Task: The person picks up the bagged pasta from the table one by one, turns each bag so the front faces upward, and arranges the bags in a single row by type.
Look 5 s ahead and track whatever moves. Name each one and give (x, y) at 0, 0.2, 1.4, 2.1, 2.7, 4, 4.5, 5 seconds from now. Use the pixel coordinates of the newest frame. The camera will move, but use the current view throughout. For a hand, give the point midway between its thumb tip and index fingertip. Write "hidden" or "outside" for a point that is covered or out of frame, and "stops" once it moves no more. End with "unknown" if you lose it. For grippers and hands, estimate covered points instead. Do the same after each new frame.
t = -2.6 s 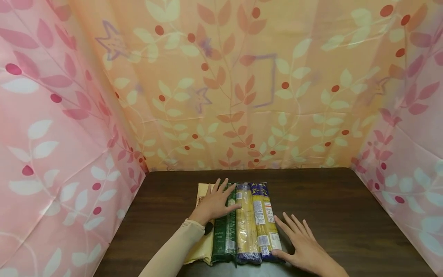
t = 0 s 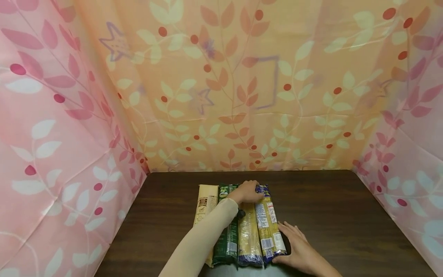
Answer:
yellow pasta bag with blue ends: (269, 222) (270, 222) (267, 218) (268, 217) (270, 212) (278, 215) (283, 213) (287, 211)
left hand: (262, 191) (262, 189) (262, 182) (260, 181) (258, 176) (265, 180) (270, 181) (272, 184)
right hand: (274, 244) (275, 245) (272, 240) (275, 239) (280, 234) (286, 237) (290, 233) (294, 231)

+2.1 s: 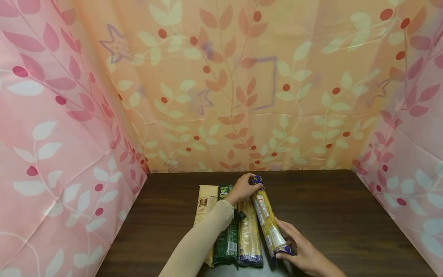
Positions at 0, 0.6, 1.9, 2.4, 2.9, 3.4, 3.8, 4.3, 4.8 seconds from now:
yellow pasta bag with blue ends: (267, 217) (270, 212) (278, 215) (283, 213) stops
left hand: (259, 181) (257, 176) (265, 180) (269, 181) (272, 184) (270, 184) (268, 185) (252, 189) (251, 193)
right hand: (275, 239) (280, 233) (286, 236) (290, 233) (294, 230) (295, 230) (293, 236) (271, 241) (256, 247)

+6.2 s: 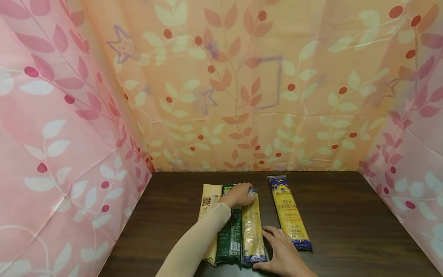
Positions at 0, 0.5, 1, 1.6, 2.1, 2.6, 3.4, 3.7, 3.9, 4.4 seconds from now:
clear spaghetti bag with navy label: (252, 225) (255, 224) (254, 220) (255, 221) (257, 219) stops
left hand: (255, 194) (256, 190) (254, 183) (251, 183) (251, 180) (249, 175) (250, 178) (251, 177) (251, 177) (252, 180)
right hand: (255, 249) (258, 245) (257, 242) (261, 242) (265, 238) stops

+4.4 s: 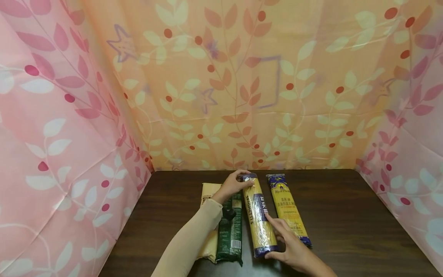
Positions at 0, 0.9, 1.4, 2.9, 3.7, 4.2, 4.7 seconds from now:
left hand: (252, 178) (257, 179) (259, 181) (240, 184) (235, 190) stops
right hand: (264, 235) (264, 229) (263, 229) (253, 230) (234, 247) stops

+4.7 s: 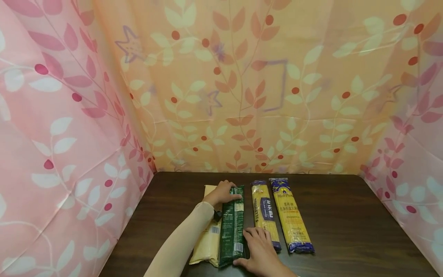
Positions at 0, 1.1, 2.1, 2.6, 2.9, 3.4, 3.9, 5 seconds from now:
green pasta bag with red front label: (233, 225) (238, 212) (242, 203) (242, 201) (242, 204) (241, 206) (242, 208) (239, 212)
left hand: (239, 193) (236, 177) (234, 171) (232, 168) (232, 171) (227, 172) (228, 173) (236, 181)
right hand: (235, 250) (243, 227) (247, 225) (246, 220) (244, 222) (250, 222) (248, 222) (241, 228)

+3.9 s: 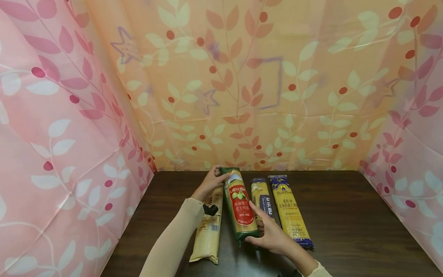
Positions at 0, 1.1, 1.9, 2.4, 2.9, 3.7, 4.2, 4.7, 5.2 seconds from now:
left hand: (227, 171) (234, 179) (235, 183) (235, 184) (232, 181) (214, 188) (213, 190) stops
right hand: (246, 220) (240, 226) (239, 227) (239, 228) (236, 231) (218, 243) (214, 246) stops

